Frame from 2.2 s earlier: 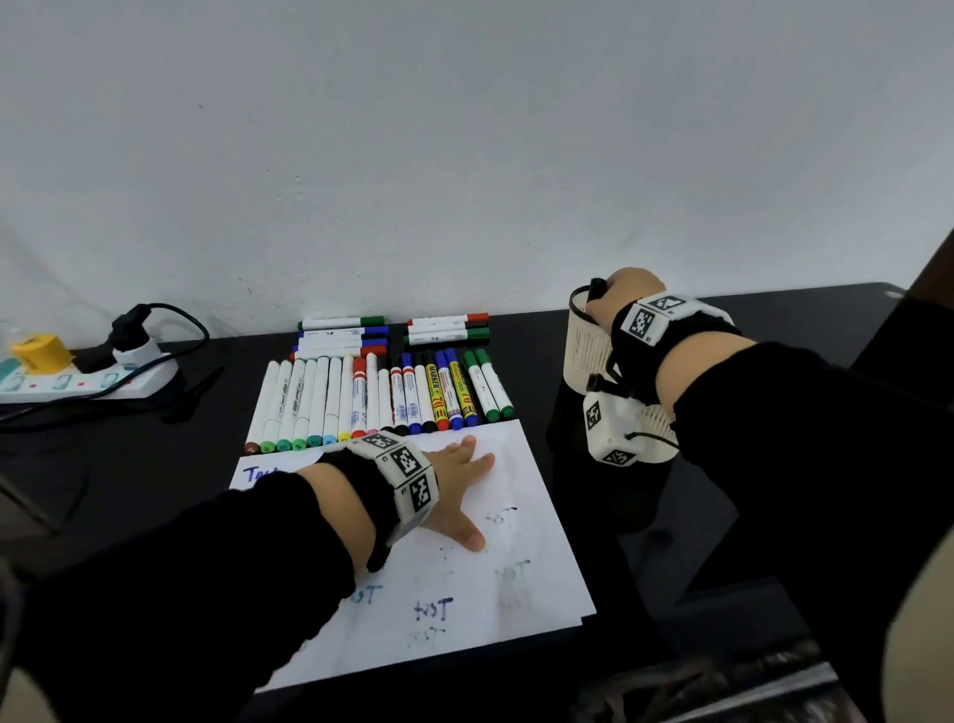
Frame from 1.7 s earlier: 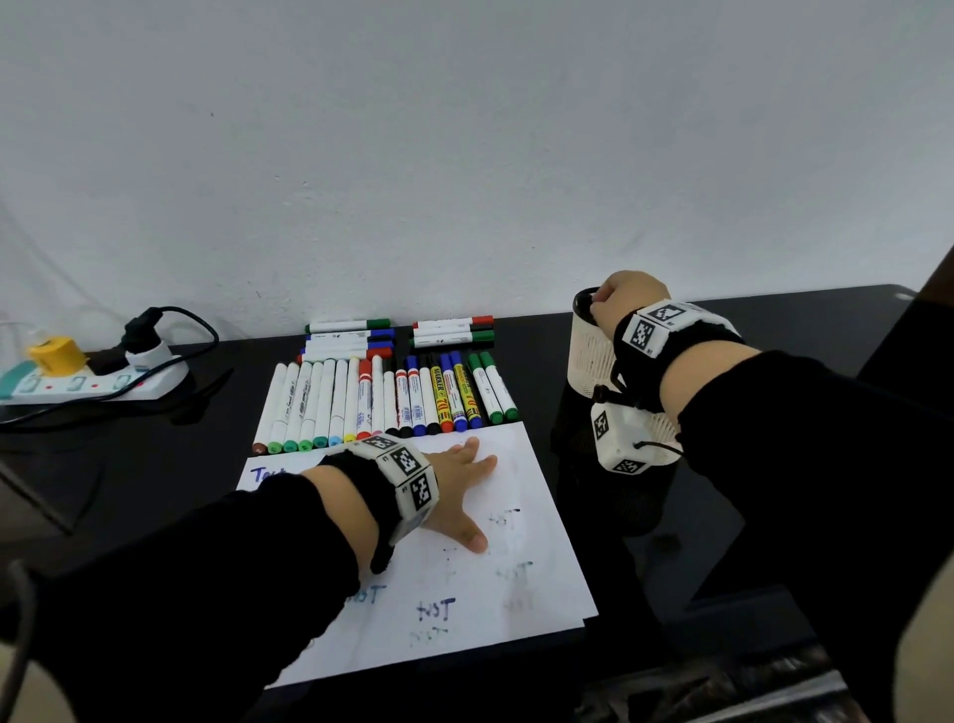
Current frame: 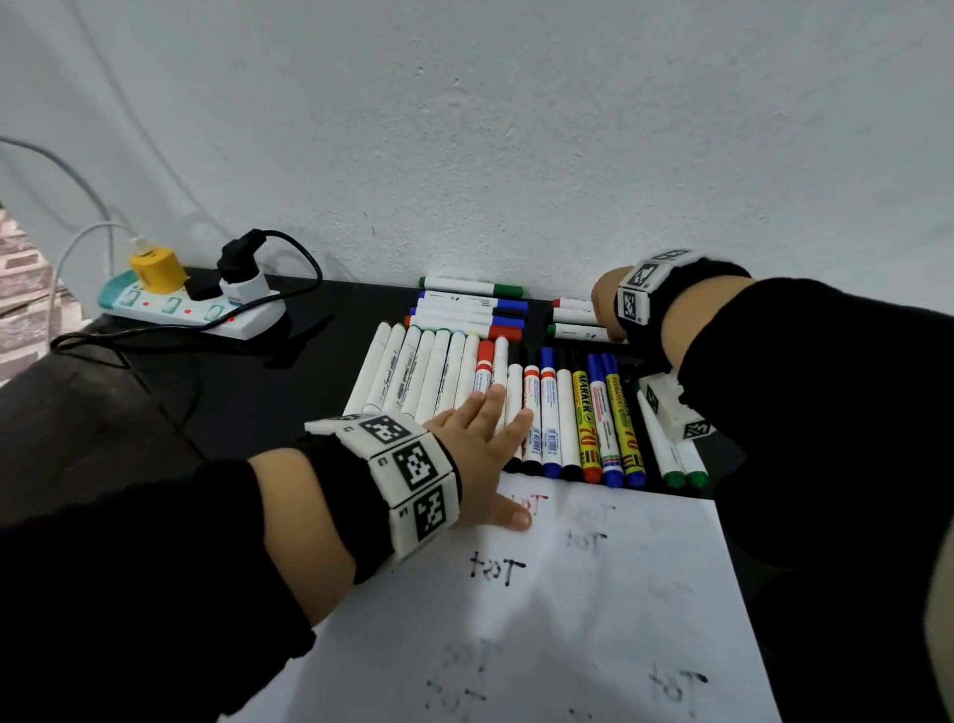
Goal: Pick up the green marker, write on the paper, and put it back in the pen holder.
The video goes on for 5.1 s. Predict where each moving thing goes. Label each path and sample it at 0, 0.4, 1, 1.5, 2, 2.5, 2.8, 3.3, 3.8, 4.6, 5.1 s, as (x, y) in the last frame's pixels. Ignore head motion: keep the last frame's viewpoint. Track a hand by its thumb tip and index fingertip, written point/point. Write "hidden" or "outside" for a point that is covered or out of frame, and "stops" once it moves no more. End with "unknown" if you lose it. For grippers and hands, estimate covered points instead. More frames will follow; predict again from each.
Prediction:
white marker with green ends: (584, 332) (584, 320) (597, 321) (569, 317) (534, 300) (505, 303) (455, 309) (527, 348) (475, 424) (444, 469) (447, 471)
green marker cap: hidden hidden (623, 412) (466, 572) (335, 600) (172, 634) (16, 692) (27, 669) (74, 510) (133, 515) (150, 528)
left hand: (534, 514)/(533, 401) (532, 515)/(531, 403) (605, 456)/(560, 385) (526, 477)/(513, 545) (364, 509)/(346, 721) (313, 473)/(304, 513) (234, 553)/(256, 553) (205, 568)/(207, 545) (189, 472)/(202, 453) (231, 471)/(228, 478) (241, 487)/(241, 495)

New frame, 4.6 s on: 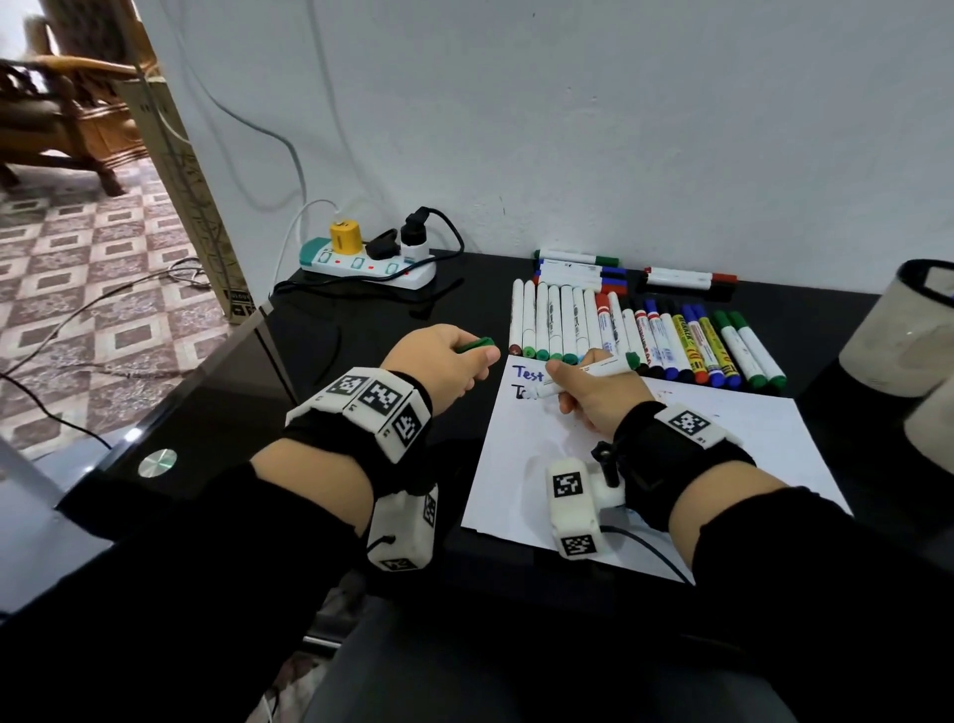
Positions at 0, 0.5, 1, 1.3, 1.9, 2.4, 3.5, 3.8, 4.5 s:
white marker with green ends: (590, 373) (591, 376) (593, 376) (592, 378) (595, 378) (601, 375) (685, 264) (731, 244) (796, 225)
green marker cap: (475, 346) (479, 356) (484, 356) (488, 363) (488, 362) (489, 361) (551, 315) (613, 295) (687, 252)
left hand: (495, 341)/(490, 347) (496, 354)/(497, 359) (503, 357)/(489, 356) (508, 365)/(492, 365) (509, 366)/(494, 369) (508, 366)/(494, 370) (561, 323)/(567, 326) (623, 308)/(636, 309) (683, 224)/(660, 275)
right hand: (546, 356)/(571, 382) (551, 363)/(575, 379) (553, 366)/(580, 382) (555, 369)/(582, 382) (563, 377)/(589, 380) (569, 371)/(596, 377) (637, 241)/(673, 258) (664, 227)/(741, 251) (727, 210)/(781, 223)

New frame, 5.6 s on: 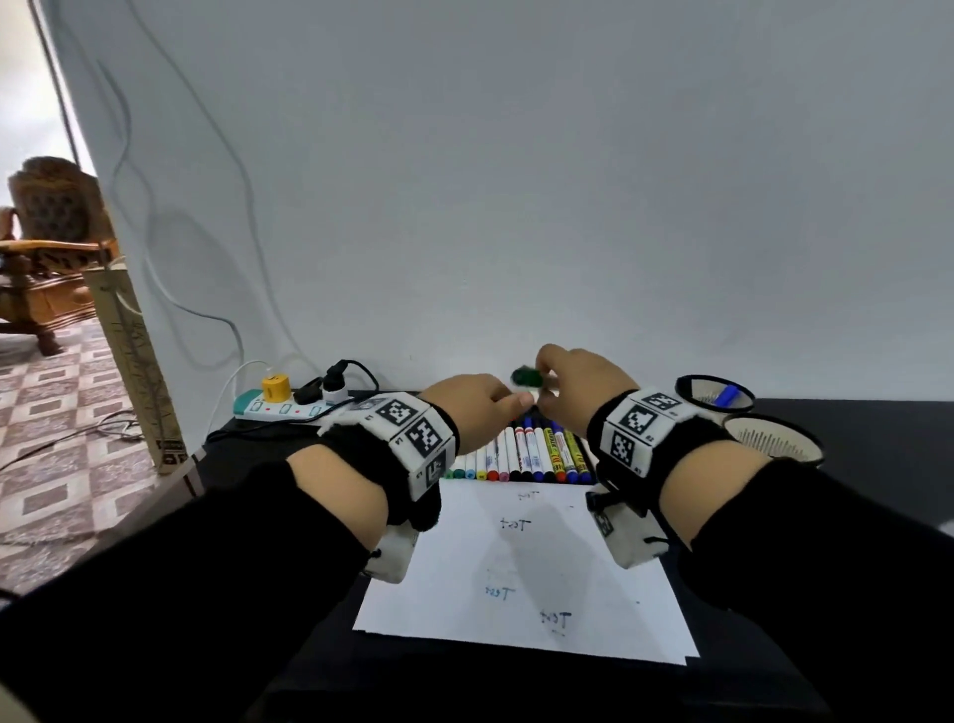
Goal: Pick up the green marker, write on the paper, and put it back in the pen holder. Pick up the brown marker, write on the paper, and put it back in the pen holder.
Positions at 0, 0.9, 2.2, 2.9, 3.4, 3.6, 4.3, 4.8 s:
white marker with green ends: (540, 382) (726, 353) hidden hidden hidden hidden hidden hidden
green marker cap: (526, 377) (722, 348) hidden hidden hidden hidden hidden hidden
white marker with black ends: (553, 401) (553, 401) (553, 401) (553, 401) (553, 401) (544, 407) (544, 385) (542, 373)
left hand: (532, 391)/(506, 407) (614, 563)/(595, 494) (572, 537)/(560, 463) (531, 526)/(521, 455) (533, 526)/(521, 454) (533, 525)/(521, 455) (531, 524)/(519, 455) (548, 463)/(524, 416)
right hand: (543, 383)/(540, 367) (714, 368)/(712, 360) (639, 379)/(637, 378) (554, 397)/(568, 393) (557, 411)/(559, 402) (557, 411)/(561, 404) (549, 393)/(560, 386) (548, 389)/(552, 384)

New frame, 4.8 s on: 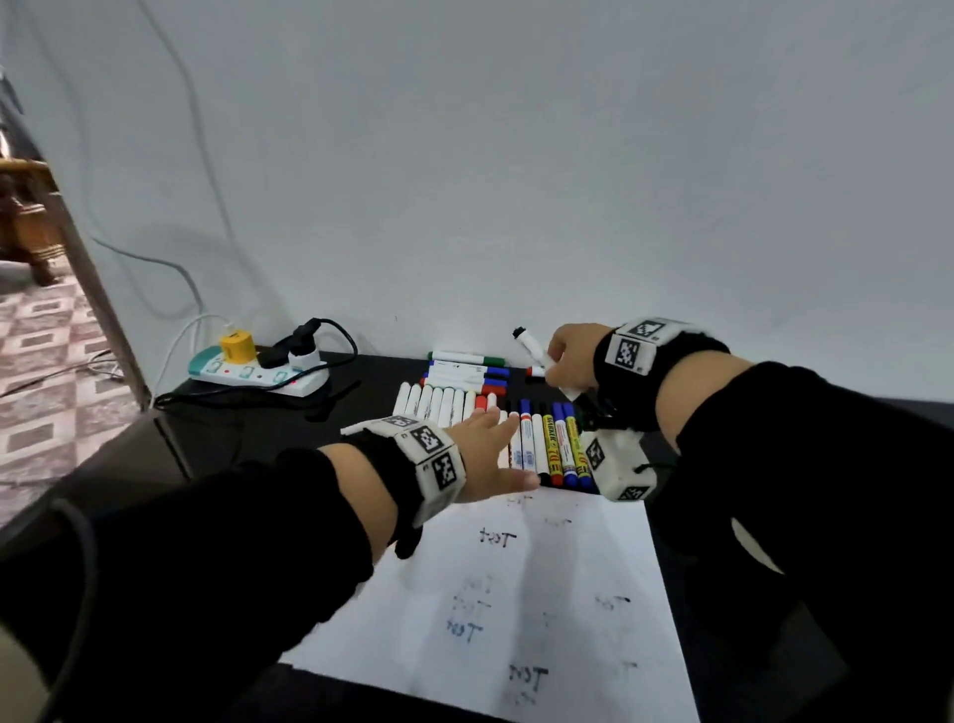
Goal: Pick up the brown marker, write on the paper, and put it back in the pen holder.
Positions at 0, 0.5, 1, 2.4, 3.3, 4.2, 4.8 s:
white marker with black ends: (543, 358) (490, 360) (500, 373) (485, 369) (515, 405) (471, 486) (465, 490)
black marker cap: hidden (499, 442) (456, 434) (433, 415) (368, 480) (339, 486) (348, 490)
left hand: (539, 477)/(516, 409) (496, 431)/(511, 457) (448, 442)/(464, 487) (411, 440)/(382, 475) (358, 506)/(328, 531) (337, 495)/(328, 514) (345, 498)/(343, 513)
right hand: (549, 377)/(556, 369) (469, 381)/(489, 400) (480, 366)/(487, 418) (453, 380)/(451, 409) (479, 398)/(468, 445) (410, 490)/(414, 519) (403, 490)/(415, 523)

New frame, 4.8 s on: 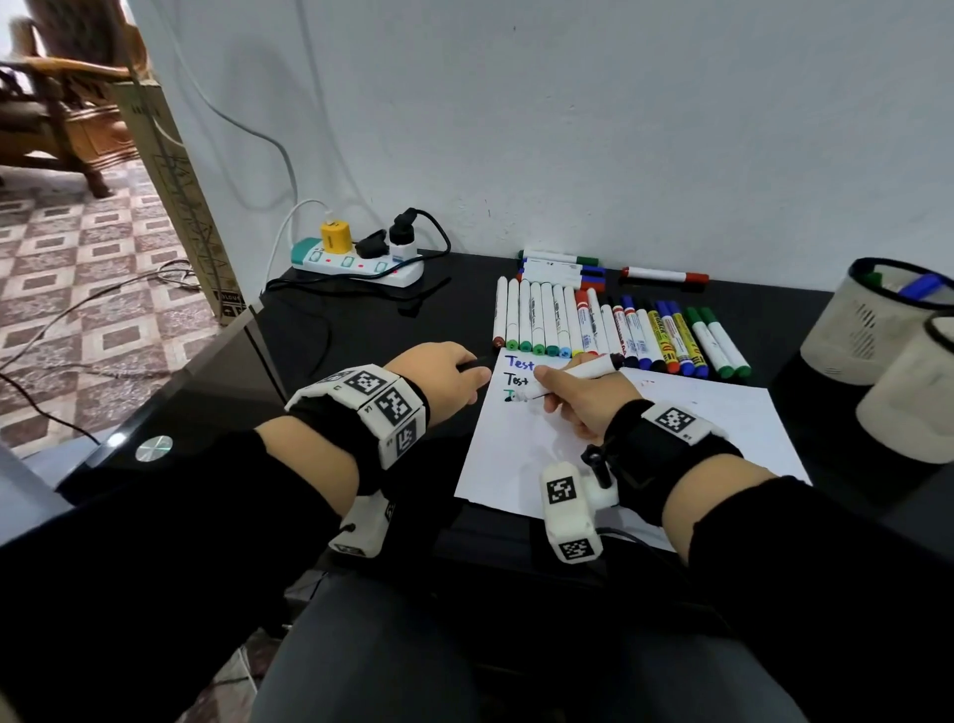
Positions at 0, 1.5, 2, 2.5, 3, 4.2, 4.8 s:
white marker with black ends: (574, 376) (573, 381) (574, 383) (581, 380) (583, 380) (717, 230) (816, 191)
black marker cap: (474, 364) (477, 361) (474, 363) (476, 362) (475, 363) (595, 306) (697, 255)
left hand: (488, 362)/(481, 379) (491, 358)/(488, 377) (489, 359)/(485, 378) (489, 359)/(483, 380) (489, 361)/(482, 381) (596, 308)/(611, 314) (700, 252)/(720, 274)
right hand: (536, 361)/(552, 390) (540, 369)/(560, 385) (545, 373)/(567, 383) (550, 374)/(575, 383) (555, 378)/(580, 381) (661, 225)/(721, 244) (742, 173)/(839, 194)

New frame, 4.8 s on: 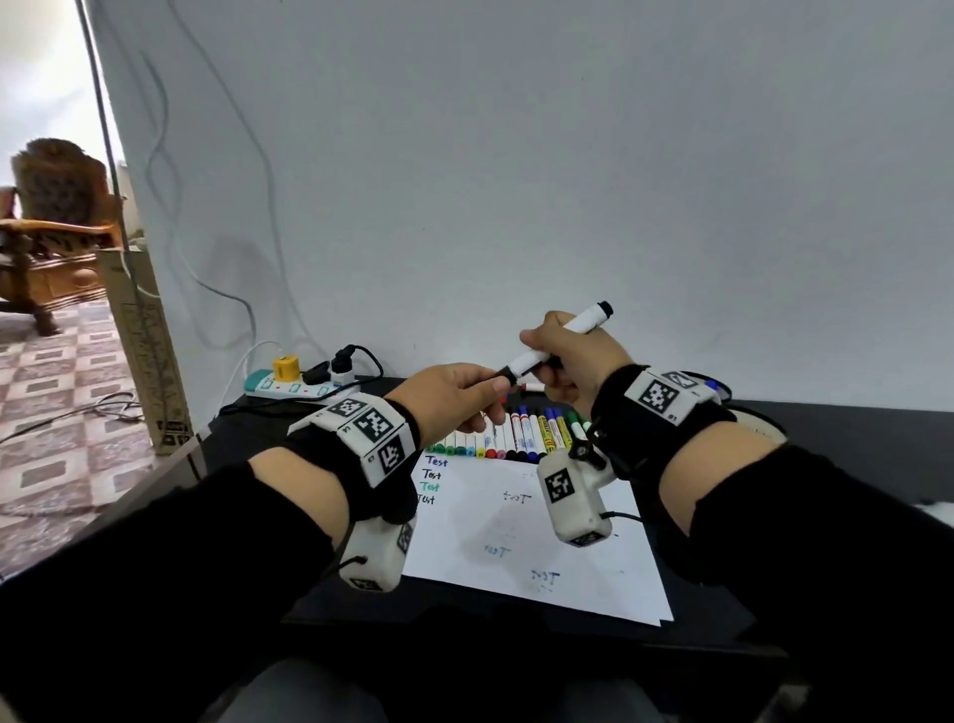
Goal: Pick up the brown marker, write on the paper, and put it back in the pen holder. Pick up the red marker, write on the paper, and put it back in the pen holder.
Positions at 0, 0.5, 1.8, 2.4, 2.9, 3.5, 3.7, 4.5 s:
white marker with black ends: (555, 343) (567, 334) (567, 362) (702, 352) (691, 366) (695, 370) (705, 363) hidden
black marker cap: (504, 377) (520, 360) (549, 368) (714, 342) (696, 356) (703, 357) (716, 346) hidden
left hand: (506, 376)/(518, 387) (523, 350)/(525, 378) (557, 370)/(535, 390) (595, 533)/(599, 467) (589, 547)/(594, 477) (597, 537)/(591, 471) stops
right hand: (523, 333)/(560, 345) (540, 331)/(555, 337) (574, 361)/(572, 349) (699, 356)/(693, 348) (688, 370)/(689, 375) (691, 367)/(694, 381) (703, 357)/(706, 368) (689, 377)/(696, 372)

